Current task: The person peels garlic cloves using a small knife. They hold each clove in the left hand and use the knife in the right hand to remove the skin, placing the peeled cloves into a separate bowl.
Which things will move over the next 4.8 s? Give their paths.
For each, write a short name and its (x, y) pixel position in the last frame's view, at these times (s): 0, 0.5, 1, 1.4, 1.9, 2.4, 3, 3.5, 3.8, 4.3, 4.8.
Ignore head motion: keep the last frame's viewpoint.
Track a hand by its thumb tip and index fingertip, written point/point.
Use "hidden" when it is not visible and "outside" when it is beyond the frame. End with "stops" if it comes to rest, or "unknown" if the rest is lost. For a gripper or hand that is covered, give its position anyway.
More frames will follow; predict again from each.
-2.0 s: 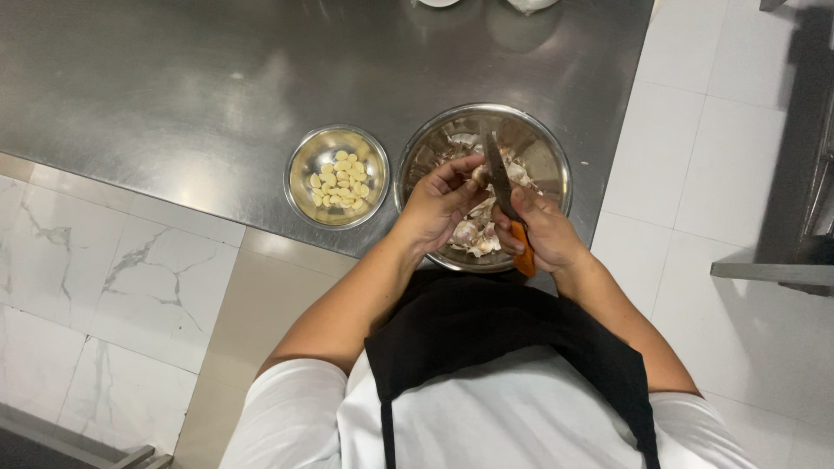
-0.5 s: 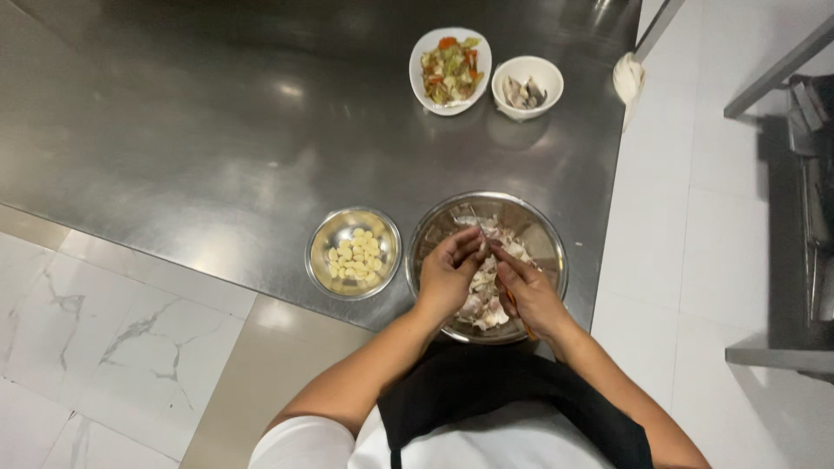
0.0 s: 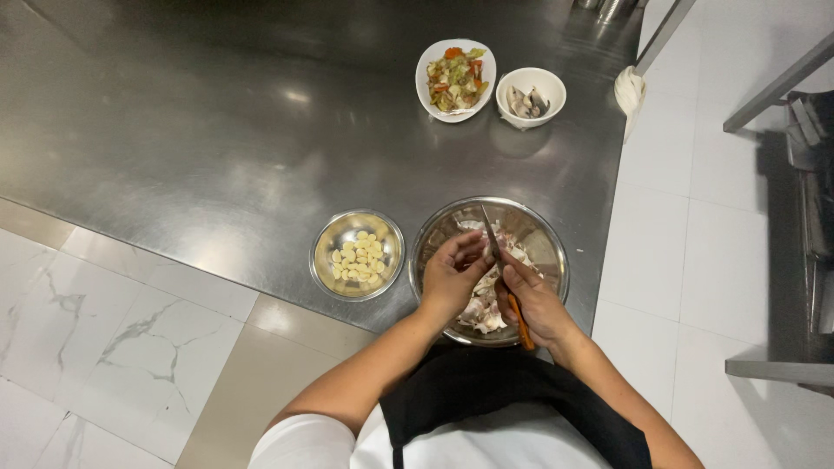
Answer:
small knife with orange handle: (503, 274) (505, 276) (512, 268) (526, 266) (520, 274) (502, 274) (522, 266) (504, 273) (513, 266) stops
garlic clove: (489, 251) (490, 261) (490, 249) (473, 238) (476, 252) (492, 248) stops
left hand: (488, 259)/(482, 235) (488, 264)/(485, 243) (487, 253)/(487, 233) (470, 243)/(467, 226) (477, 254)/(475, 241) (488, 259)/(491, 235) (489, 255)/(493, 237) (485, 254)/(492, 241) (484, 253)/(490, 240) (488, 256)/(493, 245) (486, 258)/(490, 249)
right hand: (509, 267)/(493, 246) (509, 266)/(491, 253) (530, 253)/(505, 272) (544, 252)/(525, 287) (533, 254)/(492, 252) (504, 293)/(507, 240) (531, 268)/(514, 238) (512, 283)/(502, 246) (525, 274)/(505, 246) (522, 278)/(504, 246) (520, 281)/(505, 248)

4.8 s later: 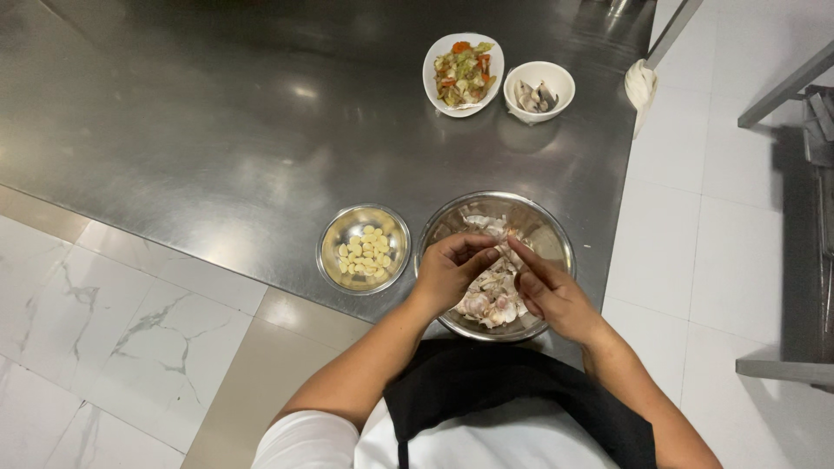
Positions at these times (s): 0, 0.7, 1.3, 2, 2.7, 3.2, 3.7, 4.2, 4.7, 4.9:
small knife with orange handle: (517, 264) (512, 265) (513, 271) (513, 265) (512, 265) (509, 263) (531, 258) (505, 263) (500, 265) (500, 255)
garlic clove: (500, 249) (495, 252) (495, 250) (497, 255) (499, 257) (495, 260) (480, 225) (493, 236) stops
left hand: (492, 255)/(496, 246) (484, 252)/(488, 246) (484, 252)/(489, 246) (488, 255)/(493, 246) (490, 258)/(495, 249) (496, 261)/(498, 249) (472, 226)/(484, 215) (485, 235)/(498, 225) stops
right hand: (526, 278)/(511, 245) (522, 277)/(504, 253) (520, 280)/(503, 252) (523, 276)/(507, 244) (521, 276)/(506, 251) (518, 275)/(503, 249) (535, 268)/(531, 229) (503, 284)/(507, 235) (505, 286)/(505, 237) (504, 274)/(500, 235)

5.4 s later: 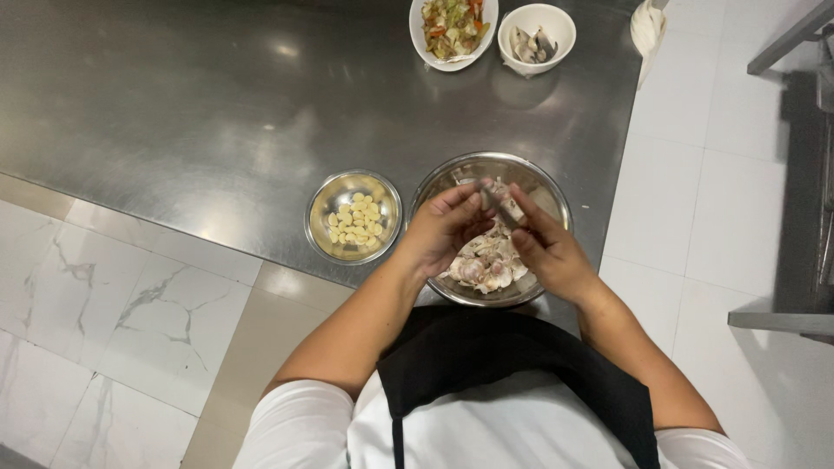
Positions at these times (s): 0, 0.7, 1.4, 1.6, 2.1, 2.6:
right hand: (517, 235)/(512, 189) (511, 244)/(500, 203) (502, 248)/(496, 203) (499, 247)/(494, 208) (521, 230)/(509, 192) (526, 227)/(496, 206)

